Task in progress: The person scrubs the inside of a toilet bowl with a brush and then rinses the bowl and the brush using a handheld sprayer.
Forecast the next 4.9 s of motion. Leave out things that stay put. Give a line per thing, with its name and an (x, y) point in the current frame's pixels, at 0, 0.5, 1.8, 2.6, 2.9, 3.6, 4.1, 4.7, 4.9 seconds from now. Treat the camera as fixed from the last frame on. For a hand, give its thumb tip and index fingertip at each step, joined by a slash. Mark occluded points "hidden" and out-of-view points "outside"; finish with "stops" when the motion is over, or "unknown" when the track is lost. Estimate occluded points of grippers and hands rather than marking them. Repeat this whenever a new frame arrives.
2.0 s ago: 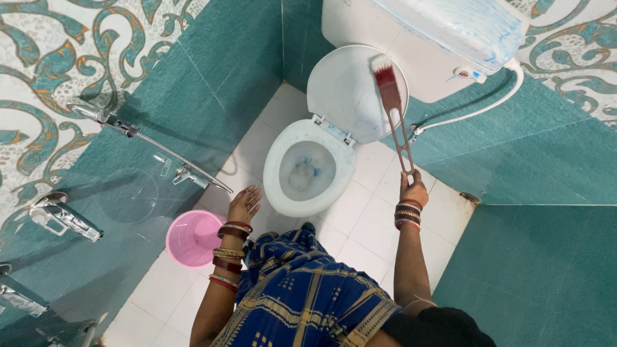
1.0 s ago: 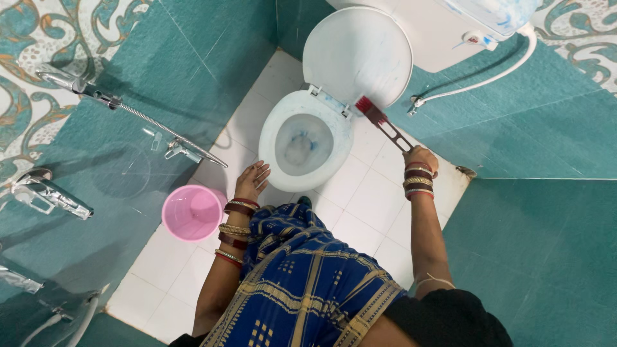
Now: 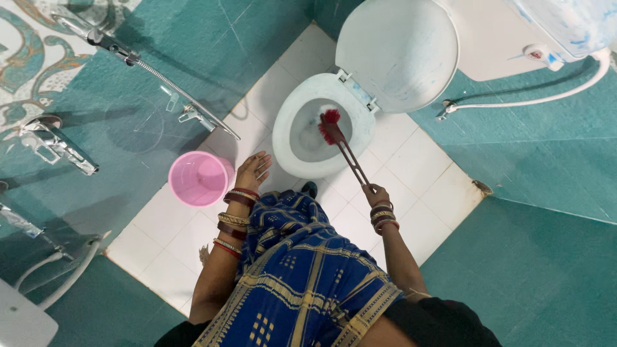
red toilet brush: (347, 152) (317, 130) (385, 104) (382, 122) (389, 143) (340, 132) (337, 144) (321, 133) (323, 128)
left hand: (256, 158)/(265, 153) (240, 168)/(248, 161) (255, 156)/(264, 150) (258, 151)/(266, 147) (257, 145)/(266, 141) (239, 159)/(246, 155) (267, 180)/(272, 177) (311, 174)/(316, 173) (320, 181)/(320, 182)
right hand: (361, 182)/(368, 183) (332, 160)/(338, 162) (401, 130)/(411, 132) (392, 150)/(399, 151) (388, 180)/(399, 183) (334, 181)/(328, 178) (330, 191)/(333, 192) (328, 175)/(338, 163) (332, 168)/(341, 157)

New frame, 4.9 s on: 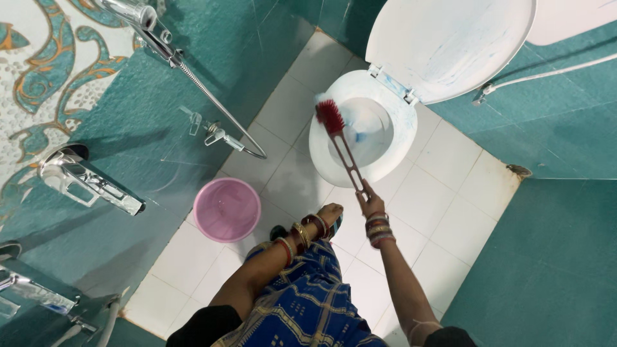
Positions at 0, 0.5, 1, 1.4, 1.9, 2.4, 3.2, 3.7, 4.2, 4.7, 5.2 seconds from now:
red toilet brush: (342, 150) (332, 160) (401, 153) (340, 124) (403, 177) (398, 167) (383, 144) (379, 224) (361, 227) (327, 188) (337, 151)
left hand: (345, 208)/(345, 207) (327, 204)/(329, 215) (297, 208)/(304, 202) (296, 206)/(303, 202) (297, 210)/(303, 205) (299, 210)/(305, 206) (296, 213)/(303, 209) (297, 213)/(303, 209) (294, 214)/(300, 209) (290, 215)/(296, 210) (284, 215)/(291, 211)
right hand: (357, 192)/(365, 179) (346, 199)/(354, 182) (389, 185)/(400, 180) (347, 166)/(356, 154) (389, 212)/(396, 209) (384, 201)/(396, 197) (380, 184)/(389, 177) (378, 267)/(386, 259) (365, 270)/(371, 260) (339, 233)/(345, 221) (341, 192)/(348, 183)

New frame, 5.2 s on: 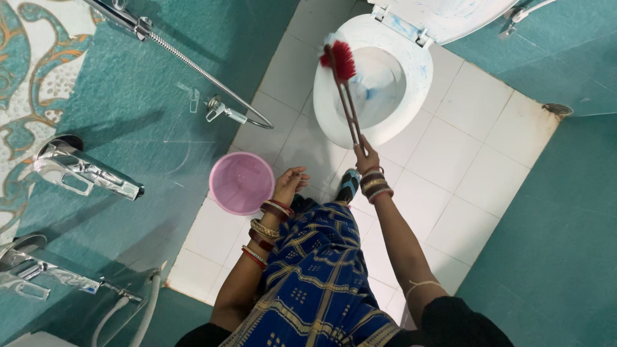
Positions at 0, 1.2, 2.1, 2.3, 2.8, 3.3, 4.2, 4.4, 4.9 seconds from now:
red toilet brush: (346, 100) (352, 91) (344, 91) (348, 115) (343, 96) (392, 84) (374, 103) (384, 88) (382, 101)
left hand: (299, 175)/(305, 170) (272, 171)/(278, 166) (270, 173)/(277, 167) (270, 173)/(277, 168) (273, 174)/(278, 167) (269, 176)/(274, 170) (263, 180)/(269, 173) stops
right hand: (355, 144)/(362, 133) (350, 110)/(353, 115) (338, 121)/(342, 119) (361, 148)/(360, 144) (348, 131)/(349, 121) (423, 95)/(421, 92) (393, 100)/(390, 96) (401, 98)/(401, 97) (405, 110)/(409, 106)

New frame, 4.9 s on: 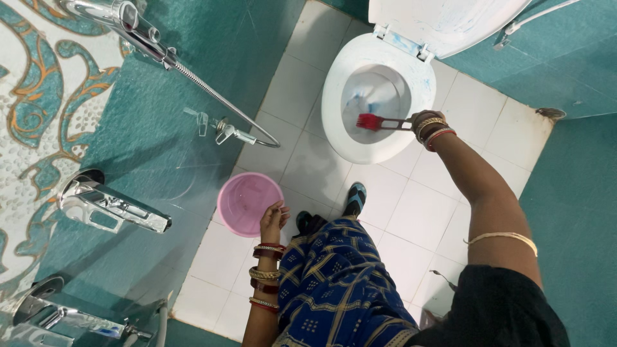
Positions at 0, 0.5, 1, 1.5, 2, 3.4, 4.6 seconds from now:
red toilet brush: (389, 123) (388, 117) (384, 118) (379, 134) (361, 117) (354, 135) (353, 118)
left hand: (278, 209)/(282, 201) (280, 208)/(285, 201) (278, 208)/(283, 200) (282, 206)/(286, 199) (287, 205)/(291, 199) stops
right hand: (413, 131)/(415, 127) (405, 113)/(404, 109) (385, 120)/(389, 109) (403, 158)/(398, 139) (352, 133)/(359, 134) (358, 165)/(359, 153) (343, 139)/(350, 140)

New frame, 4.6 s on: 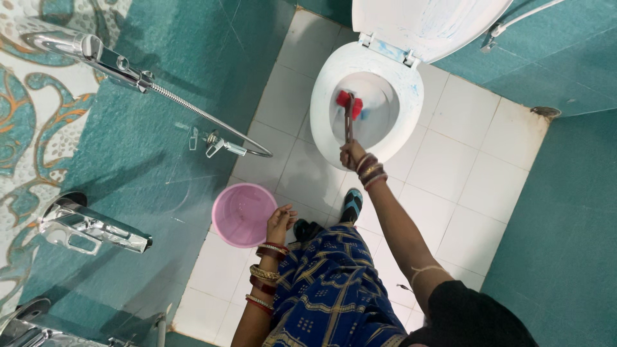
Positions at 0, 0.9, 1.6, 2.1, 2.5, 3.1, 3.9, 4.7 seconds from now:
red toilet brush: (348, 124) (447, 148) (428, 117) (430, 84) (418, 78) (424, 88) (408, 55) (457, 75)
left hand: (287, 212)/(290, 205) (279, 190)/(283, 181) (309, 191)/(311, 181) (311, 189)/(313, 179) (310, 189)/(312, 180) (315, 177)/(318, 168) (305, 169)/(307, 159) (327, 159)/(330, 149)
right hand: (339, 145)/(345, 146) (435, 208)/(451, 198) (444, 149)/(452, 133) (464, 115)/(458, 90) (449, 114)/(445, 89) (451, 118)/(447, 92) (452, 86)/(440, 57) (490, 117)/(490, 92)

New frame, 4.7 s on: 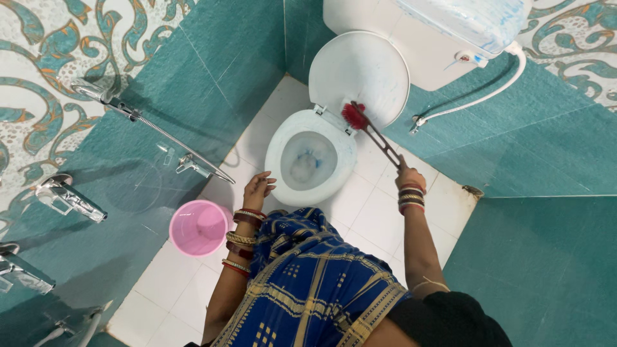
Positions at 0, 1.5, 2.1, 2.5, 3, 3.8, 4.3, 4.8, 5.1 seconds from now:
red toilet brush: (378, 136) (363, 93) (390, 157) (401, 135) (388, 103) (392, 97) (392, 96) (426, 130) (488, 63)
left hand: (265, 180)/(270, 173) (248, 176)/(254, 171) (271, 174)/(277, 169) (270, 174)/(275, 169) (263, 179)/(268, 172) (254, 180)/(259, 174) (253, 177)/(257, 171) (285, 159)/(290, 153) (263, 152)/(269, 146)
right hand: (400, 171)/(401, 152) (386, 140)/(389, 120) (404, 195)/(412, 181) (415, 183)/(426, 168) (402, 157)/(413, 142) (411, 151)/(422, 134) (407, 150)/(419, 134) (423, 192)/(433, 179) (461, 134)/(479, 121)

